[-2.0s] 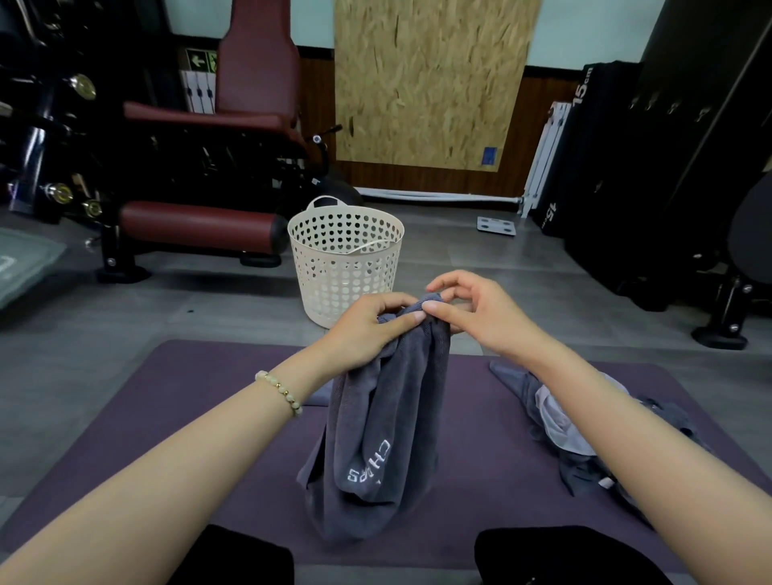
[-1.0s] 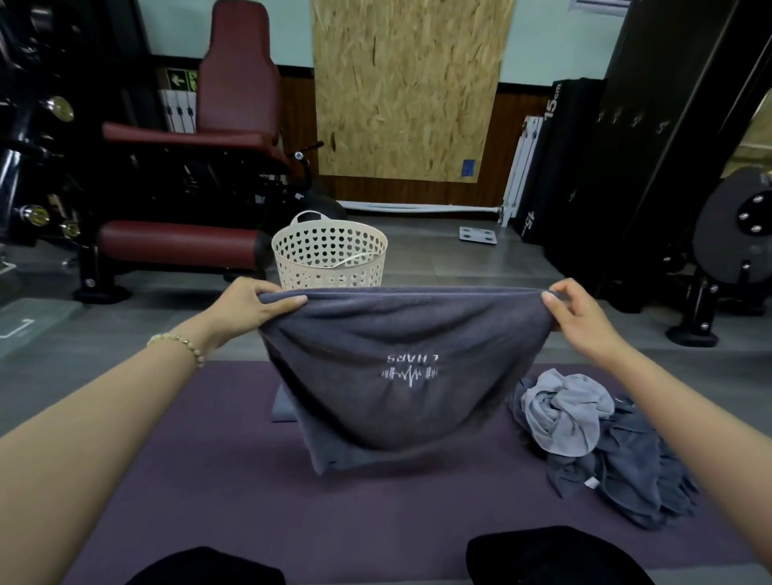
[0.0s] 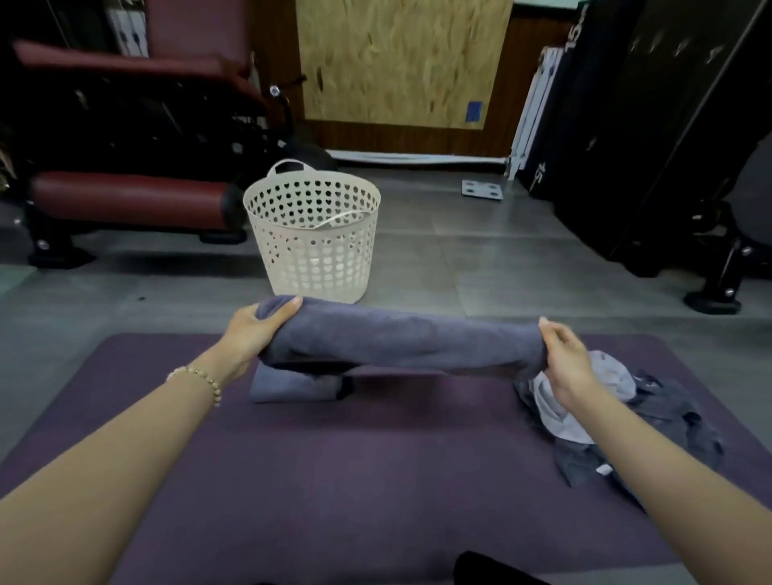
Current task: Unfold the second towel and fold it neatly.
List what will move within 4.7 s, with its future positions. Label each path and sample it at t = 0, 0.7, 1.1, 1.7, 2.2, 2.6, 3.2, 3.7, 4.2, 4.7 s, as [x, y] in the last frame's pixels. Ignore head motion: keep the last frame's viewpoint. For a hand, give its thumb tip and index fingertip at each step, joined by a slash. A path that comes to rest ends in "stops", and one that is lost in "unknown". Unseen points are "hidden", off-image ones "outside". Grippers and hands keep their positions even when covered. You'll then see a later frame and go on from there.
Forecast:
dark grey towel with white logo: [404, 340] [383, 470] [381, 477] [383, 477] [383, 475] [378, 470] [378, 462] stops
left hand: [302, 299]/[298, 309] [320, 457]/[315, 460] [317, 412]/[315, 412] [309, 412]/[307, 425] [300, 408]/[295, 416] [323, 447]/[309, 455] [308, 419]/[304, 425] [300, 410]/[302, 415] [303, 449]/[293, 454] [292, 500]/[284, 501]
right hand: [541, 320]/[537, 328] [461, 456]/[464, 465] [441, 421]/[451, 421] [441, 409]/[442, 414] [447, 410]/[445, 412] [422, 461]/[428, 460] [443, 418]/[448, 420] [450, 412]/[453, 413] [446, 433]/[451, 441] [441, 457]/[453, 466]

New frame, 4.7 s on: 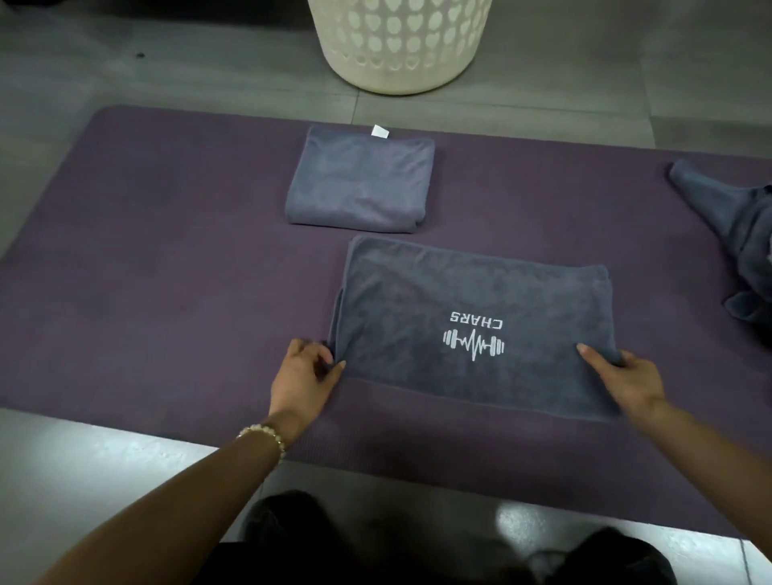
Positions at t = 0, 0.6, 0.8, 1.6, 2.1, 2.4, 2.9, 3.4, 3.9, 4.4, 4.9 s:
dark grey towel with white logo: [475, 328] [473, 325] [473, 324] [481, 317] [476, 318] [473, 317] [470, 317] [473, 326] [474, 328] [487, 326] [530, 340]
left hand: [342, 363]/[330, 363] [322, 327]/[332, 328] [334, 314]/[341, 315] [371, 321]/[360, 310] [363, 300]/[369, 319] [346, 303]/[355, 309] [343, 325]/[330, 319] [411, 319]/[401, 280] [374, 295]/[338, 285] [426, 261]/[415, 248] [510, 328]/[507, 292]
right hand: [578, 343]/[589, 356] [591, 343]/[599, 367] [546, 336]/[585, 331] [377, 294]/[380, 308] [373, 294]/[377, 305] [367, 322]/[369, 324] [431, 331]/[430, 319] [581, 306]/[602, 279] [541, 326]/[546, 290] [547, 303]/[544, 288] [541, 319]/[542, 321]

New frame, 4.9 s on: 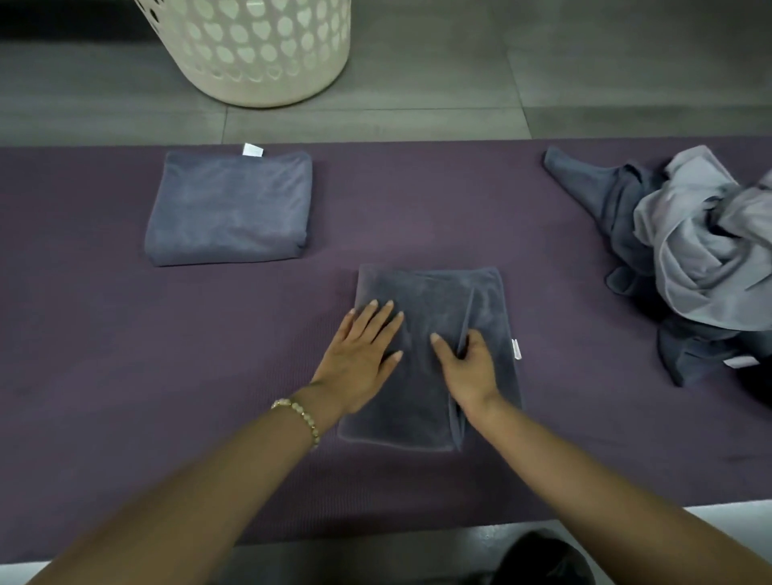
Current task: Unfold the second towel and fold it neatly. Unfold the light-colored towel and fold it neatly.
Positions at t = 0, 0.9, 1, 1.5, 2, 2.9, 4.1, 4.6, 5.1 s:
dark grey towel with white logo: [428, 356] [434, 363] [433, 363] [420, 360] [366, 243] [259, 211] [234, 200] stops
light lavender-grey towel: [706, 239] [706, 239] [706, 239] [706, 239] [706, 239] [706, 239] [706, 239] [706, 239] outside
left hand: [401, 350]/[400, 308] [435, 295]/[416, 266] [436, 298]/[414, 271] [459, 310]/[440, 306] [361, 147]/[363, 150] [134, 213]/[112, 196] [419, 173]/[385, 155] [682, 233]/[626, 222] [679, 258]/[677, 276]
right hand: [437, 331]/[440, 332] [508, 311]/[505, 335] [507, 311]/[505, 334] [500, 315]/[502, 331] [420, 262]/[386, 289] [259, 198]/[278, 204] [699, 203]/[721, 141] outside outside

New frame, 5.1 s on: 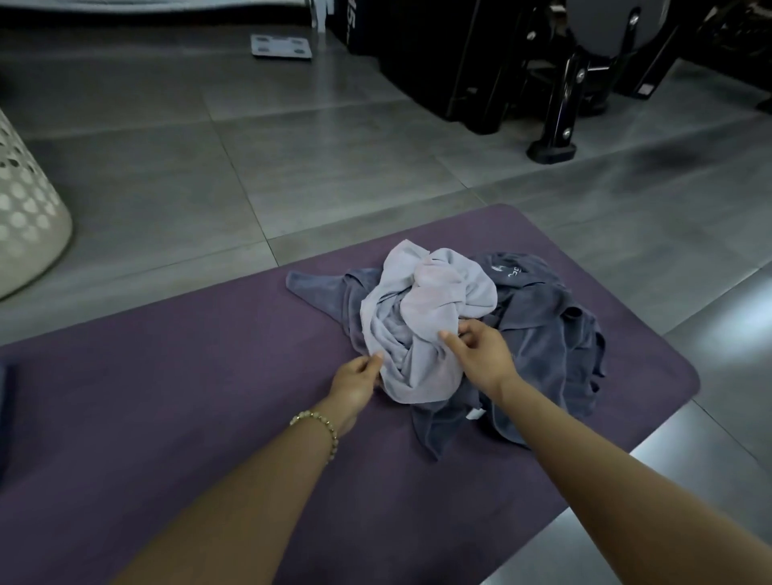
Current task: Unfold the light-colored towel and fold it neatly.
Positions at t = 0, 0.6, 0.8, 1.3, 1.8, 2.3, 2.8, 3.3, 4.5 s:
light lavender-grey towel: [422, 320] [235, 333] outside hidden hidden hidden hidden hidden hidden
left hand: [381, 355]/[388, 368] [96, 107]/[121, 164] unknown
right hand: [438, 331]/[448, 340] [305, 274]/[322, 278] unknown

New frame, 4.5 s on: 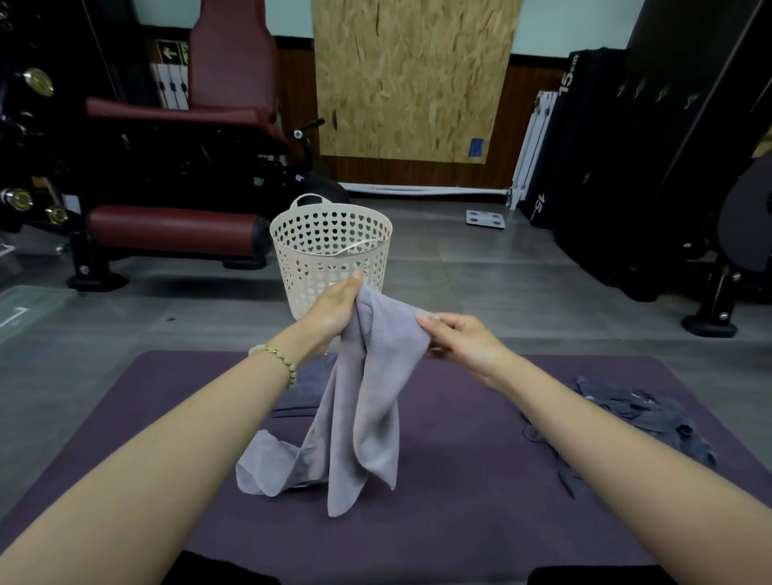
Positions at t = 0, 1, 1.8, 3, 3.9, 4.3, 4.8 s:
light lavender-grey towel: [359, 404] [456, 397] [496, 424] [464, 452] [465, 472] [435, 465] [432, 464]
left hand: [362, 269]/[382, 293] [470, 263]/[454, 287] [505, 346]/[509, 357] [525, 462]/[514, 443] [475, 446]/[466, 441] [383, 446]/[370, 444] [321, 485]/[324, 462]
right hand: [416, 319]/[406, 326] [517, 355]/[509, 376] [534, 398]/[523, 404] [551, 483]/[551, 495] [516, 455]/[520, 436] [413, 438]/[414, 420] [374, 487]/[380, 475]

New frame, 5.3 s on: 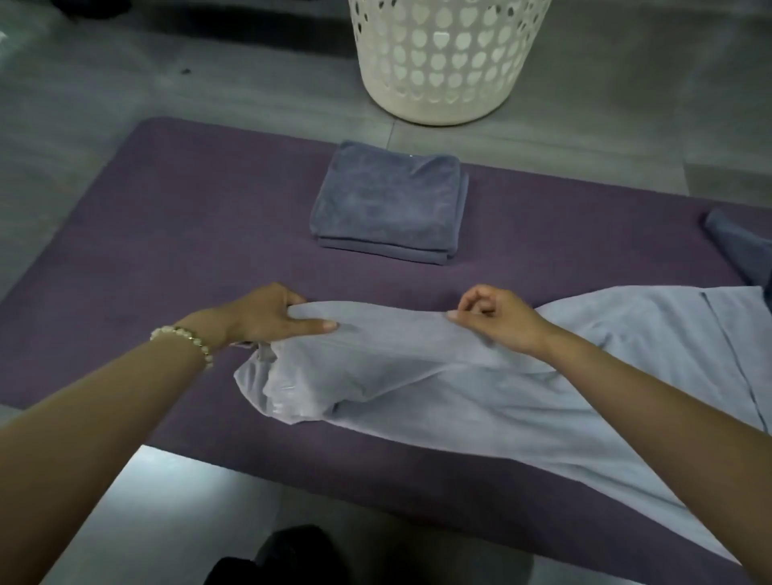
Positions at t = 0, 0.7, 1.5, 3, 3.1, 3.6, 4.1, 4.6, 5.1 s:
light lavender-grey towel: [507, 386] [435, 339] [463, 311] [426, 325] [428, 326] [552, 383] [667, 399] [633, 387] [649, 390]
left hand: [339, 325]/[321, 337] [266, 249]/[266, 282] [309, 332]/[309, 346] [209, 361]/[207, 366] [202, 343]/[200, 345] [457, 306]/[448, 321] [752, 414]/[747, 402] [722, 433]/[706, 424] [688, 386]/[688, 393]
right hand: [447, 313]/[461, 316] [352, 224]/[368, 242] [329, 358]/[345, 341] [327, 381]/[328, 341] [332, 376]/[335, 337] [559, 390]/[560, 353] [717, 472]/[719, 439] outside outside

